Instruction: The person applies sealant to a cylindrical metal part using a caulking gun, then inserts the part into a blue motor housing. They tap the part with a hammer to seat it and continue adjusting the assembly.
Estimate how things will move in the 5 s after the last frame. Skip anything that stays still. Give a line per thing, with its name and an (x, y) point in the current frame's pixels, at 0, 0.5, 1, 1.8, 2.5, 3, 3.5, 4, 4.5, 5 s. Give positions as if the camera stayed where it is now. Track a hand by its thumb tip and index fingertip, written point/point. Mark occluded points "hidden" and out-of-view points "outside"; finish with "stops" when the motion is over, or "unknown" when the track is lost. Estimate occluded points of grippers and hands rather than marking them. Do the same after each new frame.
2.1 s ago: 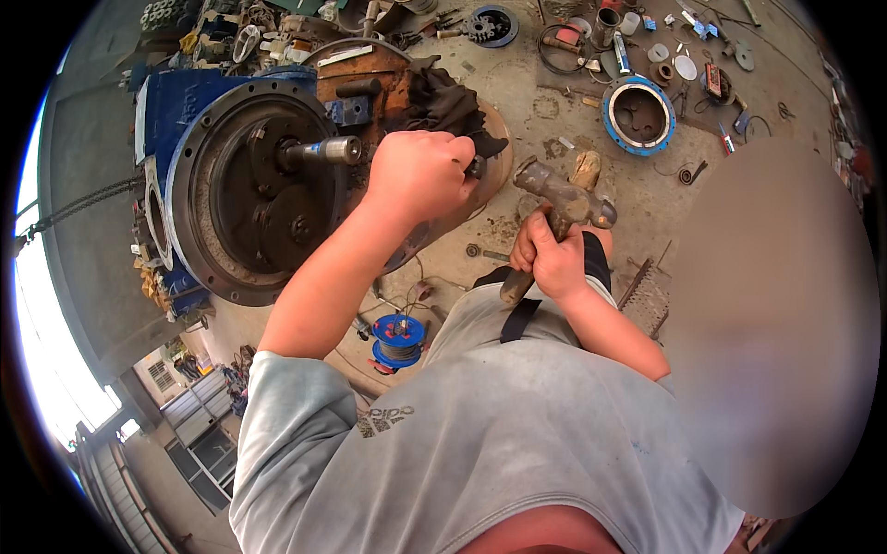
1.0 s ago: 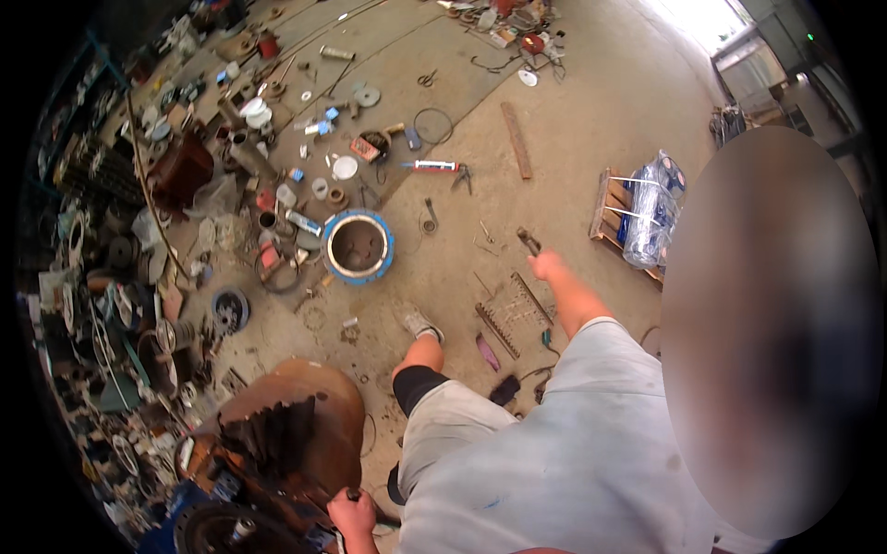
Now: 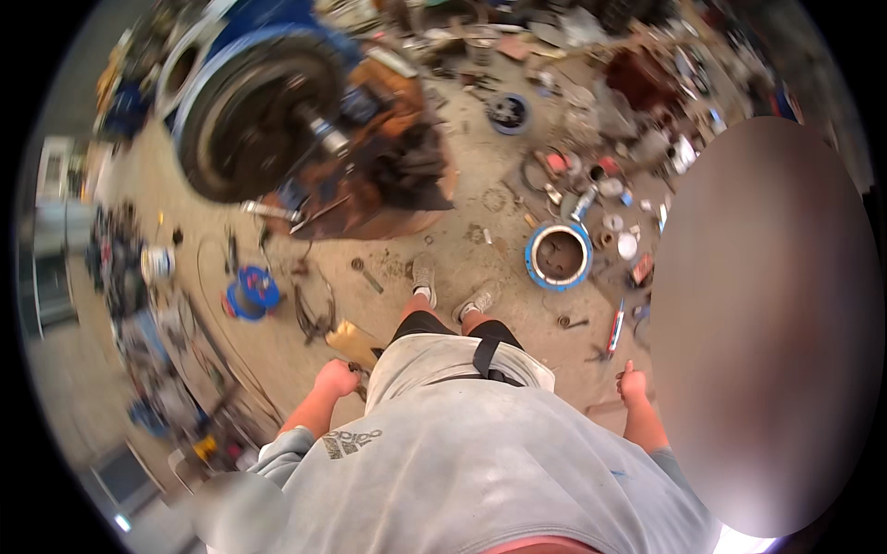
black-handled claw hammer: hidden (283, 158) (283, 158) (283, 158) (283, 158) (283, 158) (283, 158) (281, 172) (232, 170) (175, 248)
dark metal punch rod: (349, 370) (423, 454) (435, 454) (365, 454) hidden hidden hidden hidden (195, 274) (207, 234)
left hand: (358, 375)/(352, 374) (429, 455)/(428, 457) (437, 453)/(439, 454) (368, 450)/(374, 456) (246, 396)/(250, 404) (188, 326)/(189, 333) (208, 255)/(207, 264) (219, 263)/(219, 273) (199, 272)/(199, 277) (208, 239)/(209, 241)
right hand: (625, 361)/(615, 380) (551, 287)/(563, 303) (533, 308)/(552, 301) (338, 281)/(346, 275) (278, 218)/(286, 213) (267, 171)/(270, 166) (284, 159)/(283, 159) (277, 173)/(286, 175) (231, 154)/(232, 164) (172, 252)/(179, 249)

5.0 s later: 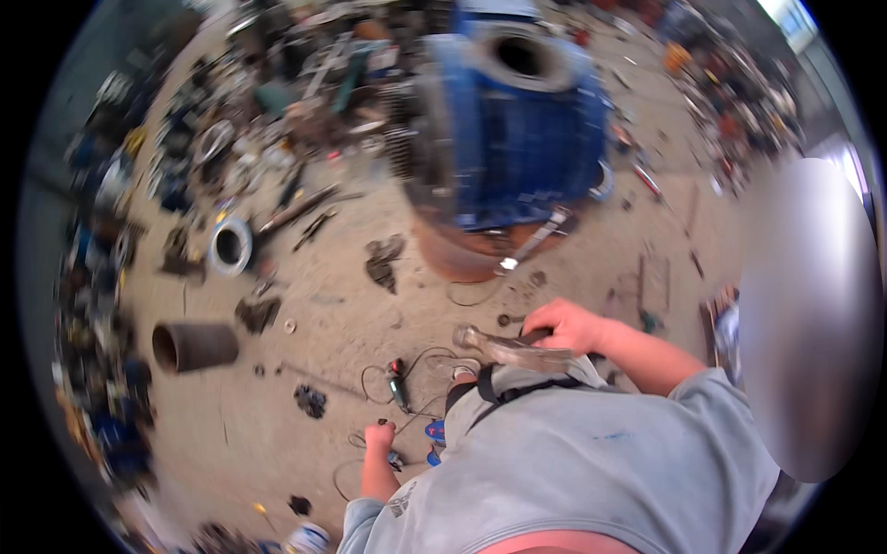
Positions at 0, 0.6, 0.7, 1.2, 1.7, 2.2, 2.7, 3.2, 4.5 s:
black-handled claw hammer: (531, 339) (699, 281) (705, 261) (683, 165) (656, 142) (643, 141) (646, 152) (659, 156) (645, 162)
dark metal punch rod: (381, 425) (627, 272) (665, 237) (648, 136) (623, 115) (615, 119) stops
left hand: (392, 425)/(389, 430) (637, 271)/(626, 275) (671, 236)/(664, 236) (650, 137)/(652, 135) (628, 111)/(632, 114) (622, 119)/(625, 121) (618, 127)/(625, 121) (620, 119)/(622, 121) (618, 127)/(620, 127)
right hand: (530, 350)/(530, 341) (690, 287)/(688, 292) (695, 263)/(693, 270) (674, 173)/(678, 182) (653, 148)/(658, 160) (644, 147)/(642, 159) (645, 154)/(645, 169) (656, 154)/(653, 168) (645, 161)/(644, 180)

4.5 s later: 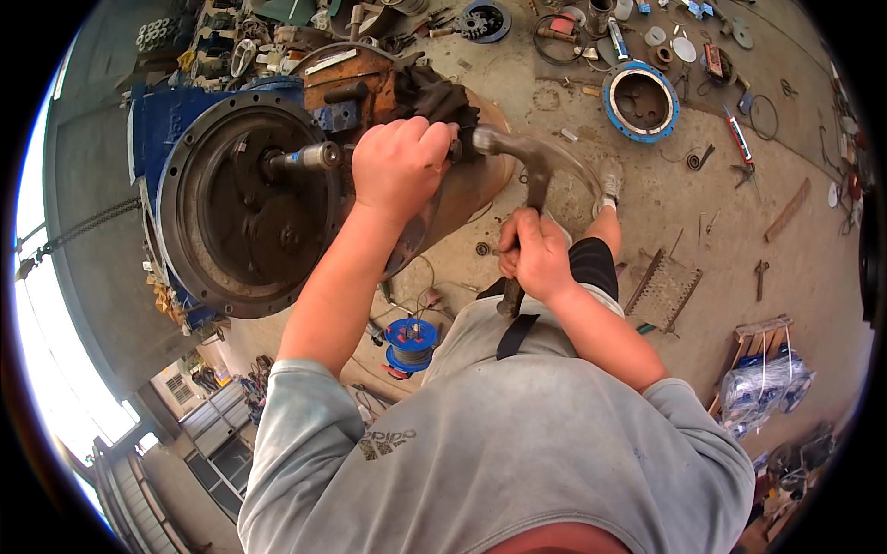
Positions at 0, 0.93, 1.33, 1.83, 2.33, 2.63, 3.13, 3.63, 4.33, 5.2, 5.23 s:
black-handled claw hammer: (532, 206) (511, 196) (539, 202) (576, 197) (511, 198) (509, 200) (532, 202) (536, 190) (563, 187) (531, 194) (513, 191)
dark metal punch rod: (403, 148) (386, 141) (405, 141) (395, 141) (391, 141) (391, 141) (395, 137) (393, 137) stops
left hand: (451, 134)/(436, 145) (440, 117)/(426, 127) (453, 117)/(437, 132) (445, 116)/(430, 130) (441, 115)/(425, 130) (440, 113)/(423, 129) (440, 110)/(424, 124) (438, 109)/(422, 125) stops
right hand: (526, 206)/(506, 245) (505, 201)/(497, 231) (533, 205)/(514, 241) (556, 192)/(523, 224) (517, 188)/(500, 230) (508, 193)/(492, 232) (509, 193)/(494, 232) (529, 180)/(511, 219) (547, 173)/(522, 208) (528, 174)/(508, 214) (515, 176)/(500, 217)

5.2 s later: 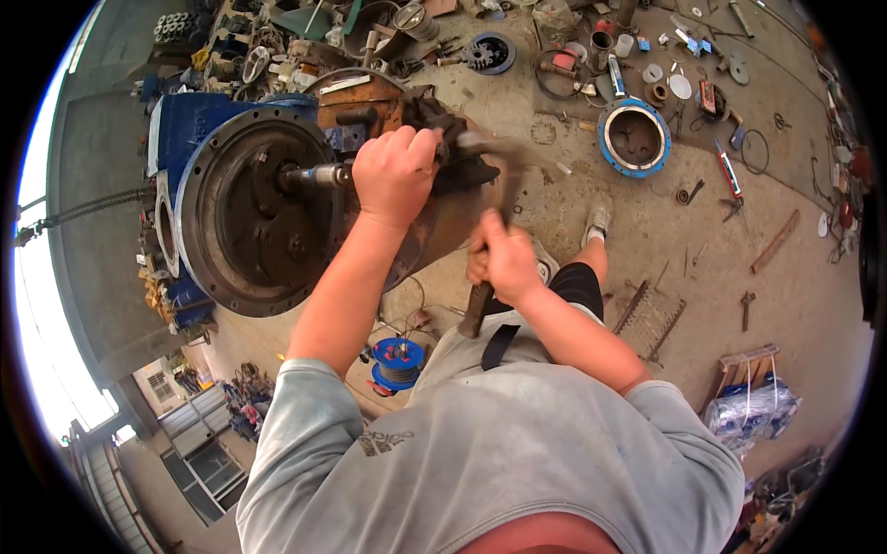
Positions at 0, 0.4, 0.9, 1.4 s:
black-handled claw hammer: (500, 220) (495, 219) (545, 210) (501, 222)
right hand: (503, 207)/(487, 243) (495, 205)/(485, 242) (534, 194)/(512, 228) (497, 208)/(488, 246)

